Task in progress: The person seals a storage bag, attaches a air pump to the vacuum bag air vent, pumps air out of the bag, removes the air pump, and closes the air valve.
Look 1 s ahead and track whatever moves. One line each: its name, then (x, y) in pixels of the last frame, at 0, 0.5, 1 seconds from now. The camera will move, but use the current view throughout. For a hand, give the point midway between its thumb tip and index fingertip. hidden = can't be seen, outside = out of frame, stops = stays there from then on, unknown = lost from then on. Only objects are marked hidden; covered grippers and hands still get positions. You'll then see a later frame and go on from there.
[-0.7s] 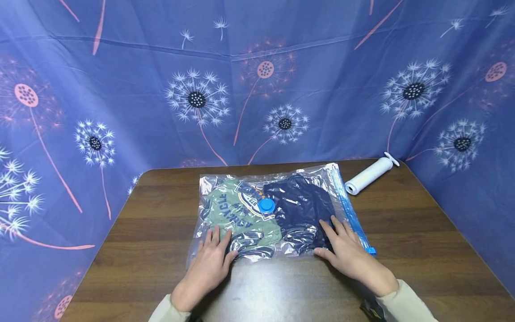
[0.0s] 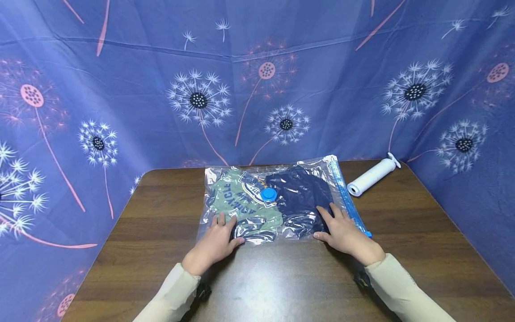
left hand: (243, 229) (246, 219) (246, 218)

